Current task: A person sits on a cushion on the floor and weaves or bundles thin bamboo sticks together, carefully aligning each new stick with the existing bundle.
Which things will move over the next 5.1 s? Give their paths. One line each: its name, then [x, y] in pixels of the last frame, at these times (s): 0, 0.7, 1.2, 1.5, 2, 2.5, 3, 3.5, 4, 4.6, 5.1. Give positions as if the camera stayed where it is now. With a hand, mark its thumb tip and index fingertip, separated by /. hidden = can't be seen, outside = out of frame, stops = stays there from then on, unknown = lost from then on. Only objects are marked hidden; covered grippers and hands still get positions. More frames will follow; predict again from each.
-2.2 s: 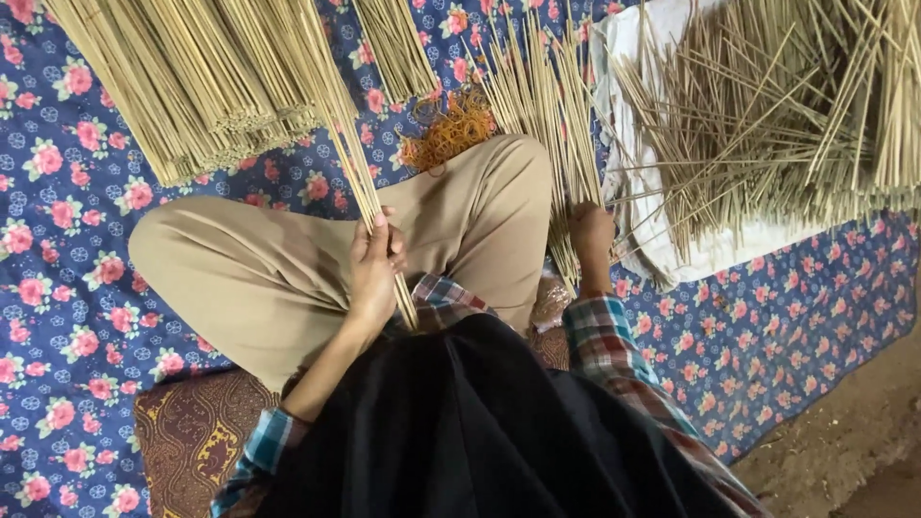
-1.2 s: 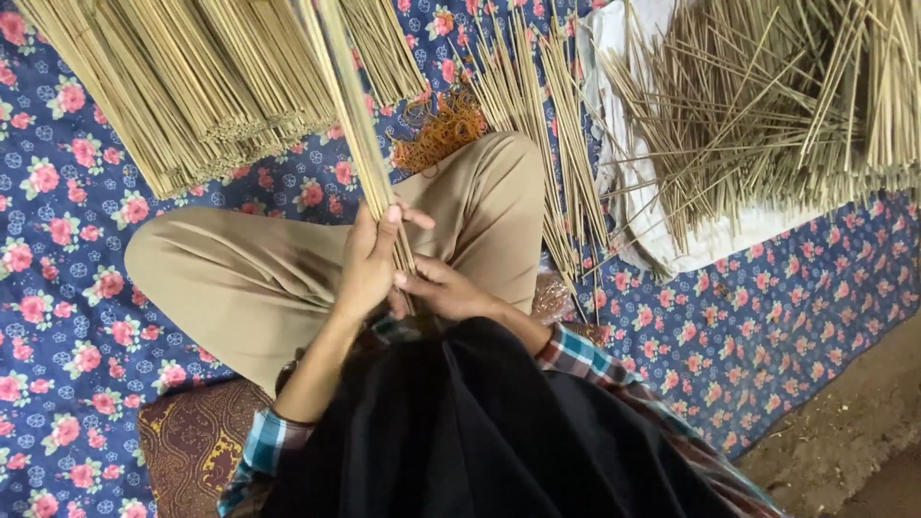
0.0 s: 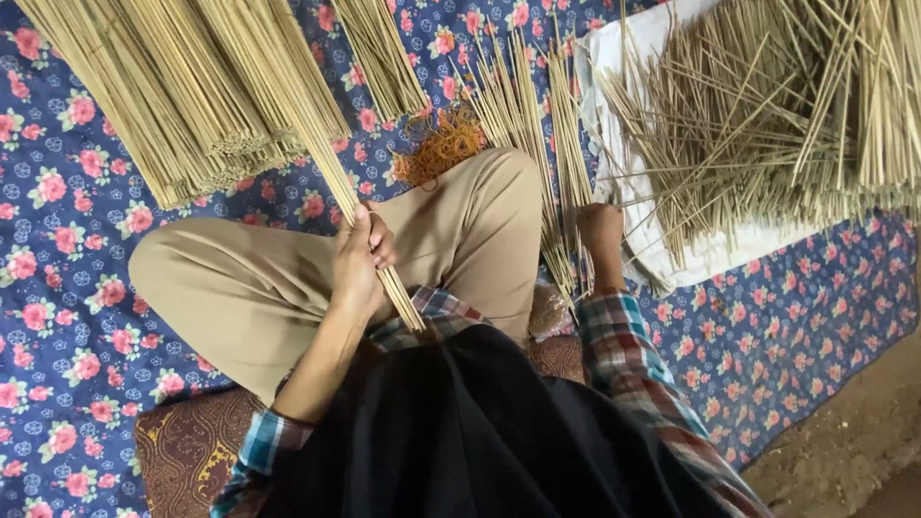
bundle of thin bamboo sticks: [338, 180] [351, 178] [365, 176] [363, 173] [363, 171] [363, 171] [353, 176] [356, 173] [355, 169] [355, 173] [378, 166]
thin bamboo stick: hidden [596, 134] [378, 140] hidden hidden hidden hidden hidden hidden hidden hidden
thin bamboo stick: hidden hidden hidden hidden hidden [623, 99] [377, 166] hidden hidden hidden hidden
left hand: [355, 210]/[375, 206] [376, 225]/[389, 225] [391, 221]/[404, 214] [382, 222]/[398, 224] [383, 221]/[398, 220] [390, 222]/[407, 229] [381, 216]/[390, 219] [382, 215]/[395, 220] [384, 215]/[395, 215] [384, 218]/[395, 216] [415, 227]/[420, 220]
right hand: [579, 217]/[578, 212] [577, 207]/[577, 202] [403, 272]/[401, 256] [538, 190]/[537, 185] [566, 217]/[570, 210] [586, 179]/[592, 170] [400, 285]/[408, 272] [580, 191]/[587, 185] [574, 202]/[576, 194] [580, 209]/[579, 203] [564, 184]/[566, 161]

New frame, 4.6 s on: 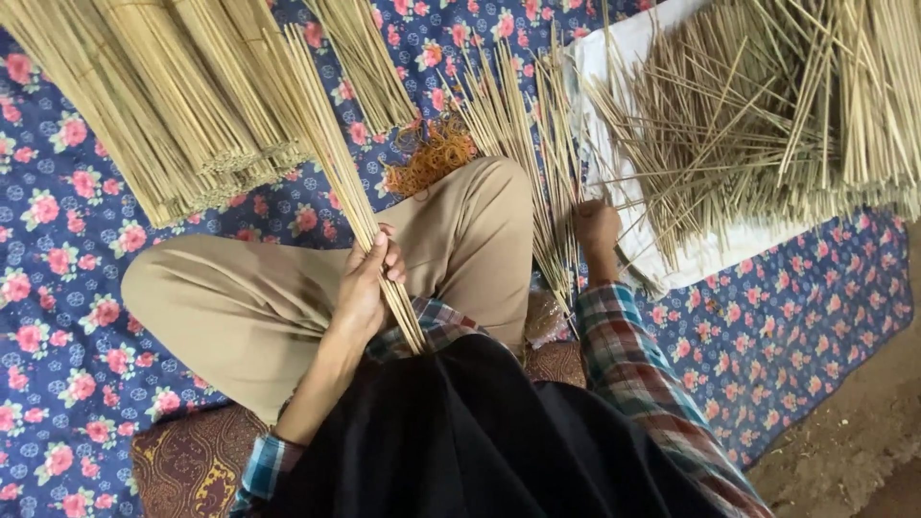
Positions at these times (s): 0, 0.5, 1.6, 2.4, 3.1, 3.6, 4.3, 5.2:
bundle of thin bamboo sticks: [350, 191] [373, 184] [353, 189] [358, 196] [369, 184] [364, 187] [342, 186] [363, 189]
left hand: [379, 235]/[390, 232] [410, 242]/[415, 235] [391, 239]/[394, 225] [391, 237]/[396, 225] [399, 231]/[404, 211] [395, 231]/[402, 227] [379, 227]/[376, 212] [404, 247]/[414, 251]
right hand: [574, 217]/[573, 210] [556, 195]/[557, 173] [592, 226]/[590, 226] [497, 205]/[494, 197] [416, 302]/[419, 282] [541, 209]/[544, 203] [559, 219]/[556, 217] [586, 175]/[585, 168]

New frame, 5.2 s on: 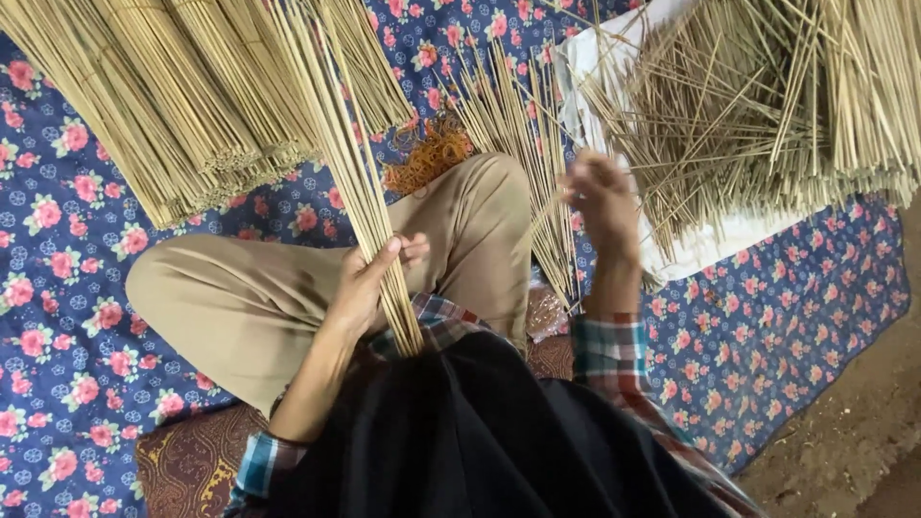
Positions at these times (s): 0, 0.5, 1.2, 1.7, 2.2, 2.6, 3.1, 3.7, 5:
bundle of thin bamboo sticks: [357, 184] [350, 179] [354, 178] [361, 170] [353, 176] [351, 185] [335, 179] [339, 175] [343, 188]
thin bamboo stick: hidden hidden hidden hidden [594, 170] [413, 191] hidden hidden hidden
left hand: [398, 240]/[408, 245] [391, 240]/[402, 237] [375, 198]/[386, 215] [375, 205]/[400, 215] [379, 211]/[392, 217] [370, 218]/[380, 215] [381, 218]/[378, 191] [383, 222]/[378, 232] [388, 224]/[388, 228]
right hand: [574, 167]/[574, 160] [381, 311]/[390, 236] [575, 244]/[576, 245] [564, 220]/[563, 213] [586, 218]/[584, 213] [409, 242]/[406, 213] [548, 208]/[549, 207] [552, 191]/[552, 185] [524, 205]/[526, 204]

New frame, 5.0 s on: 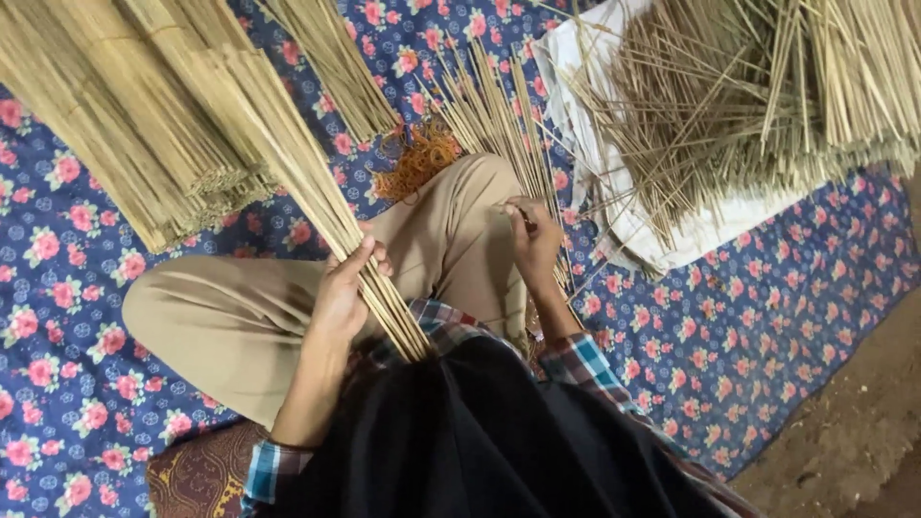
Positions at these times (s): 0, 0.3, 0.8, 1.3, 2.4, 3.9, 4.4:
bundle of thin bamboo sticks: [322, 204] [319, 202] [334, 194] [330, 200] [341, 186] [340, 192] [338, 193]
left hand: [370, 236]/[371, 240] [370, 237]/[374, 228] [368, 229]/[383, 225] [364, 230]/[373, 231] [376, 222]/[389, 219] [378, 228]/[382, 222] [373, 227]/[380, 229]
right hand: [509, 206]/[510, 205] [456, 222]/[452, 221] [436, 337]/[433, 328] [564, 242]/[568, 242] [399, 286]/[409, 273] [527, 200]/[524, 183] [414, 333]/[416, 319]

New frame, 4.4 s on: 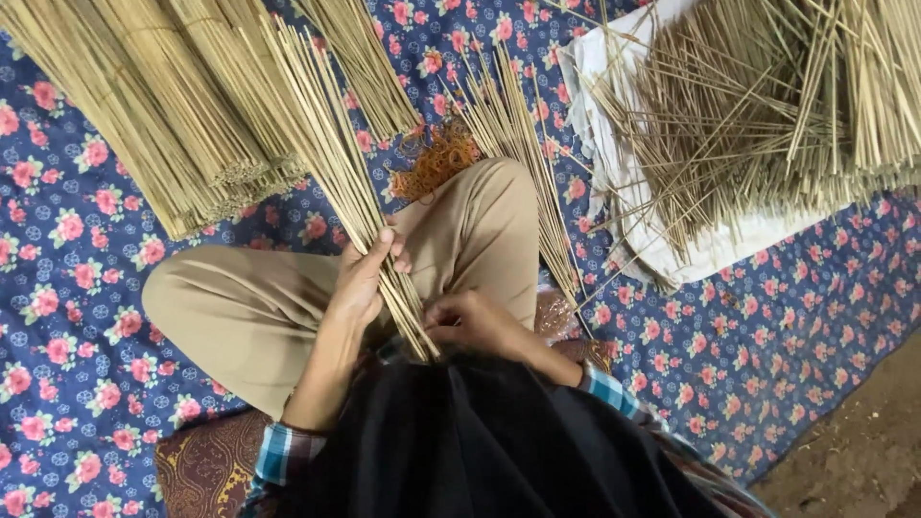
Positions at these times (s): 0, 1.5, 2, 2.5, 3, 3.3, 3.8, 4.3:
bundle of thin bamboo sticks: [354, 194] [355, 192] [359, 194] [370, 189] [354, 189] [356, 189] [367, 181] [369, 185]
thin bamboo stick: hidden [642, 104] [403, 164] hidden hidden hidden hidden hidden
thin bamboo stick: hidden hidden hidden hidden hidden [555, 162] [468, 152] hidden
left hand: [387, 229]/[394, 231] [388, 224]/[390, 219] [384, 226]/[393, 219] [400, 225]/[412, 216] [383, 236]/[392, 224] [357, 224]/[396, 217] [401, 225]/[402, 206] [405, 219]/[404, 211]
right hand: [422, 336]/[424, 323] [606, 145]/[615, 140] [415, 289]/[417, 271] [421, 316]/[425, 292] [547, 220]/[546, 210] [569, 218]/[567, 212] [447, 228]/[453, 217] [390, 322]/[411, 264]

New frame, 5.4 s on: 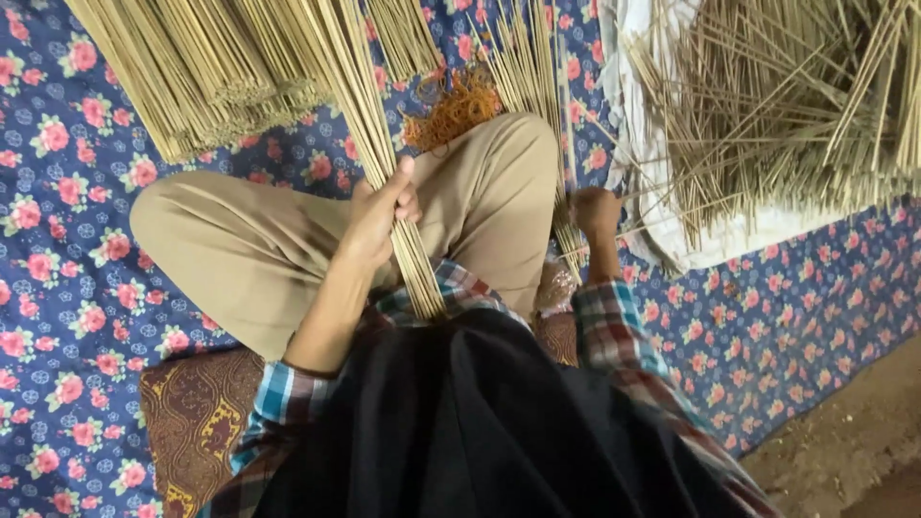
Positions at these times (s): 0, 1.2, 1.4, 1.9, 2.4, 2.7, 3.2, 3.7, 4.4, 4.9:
bundle of thin bamboo sticks: [373, 147] [373, 139] [379, 142] [374, 140] [375, 143] [373, 142] [381, 139] [386, 139] [361, 132] [363, 132]
thin bamboo stick: [570, 137] [408, 138] hidden hidden hidden hidden hidden hidden hidden hidden
thin bamboo stick: hidden hidden hidden hidden hidden hidden [746, 152] [414, 156] hidden hidden
left hand: [406, 160]/[400, 196] [385, 155]/[415, 166] [406, 157]/[408, 155] [406, 164]/[407, 175] [408, 166]/[406, 172] [409, 168]/[408, 173] [416, 167]/[415, 171] [414, 166]/[425, 164] [396, 163]/[396, 155] [399, 163]/[402, 157]
right hand: [577, 200]/[575, 199] [442, 275]/[438, 263] [460, 269]/[457, 260] [556, 199]/[554, 193] [561, 197]/[563, 191] [576, 191]/[573, 191] [572, 171]/[572, 177] [434, 288]/[450, 284] [550, 155]/[554, 149] [592, 146]/[589, 142]

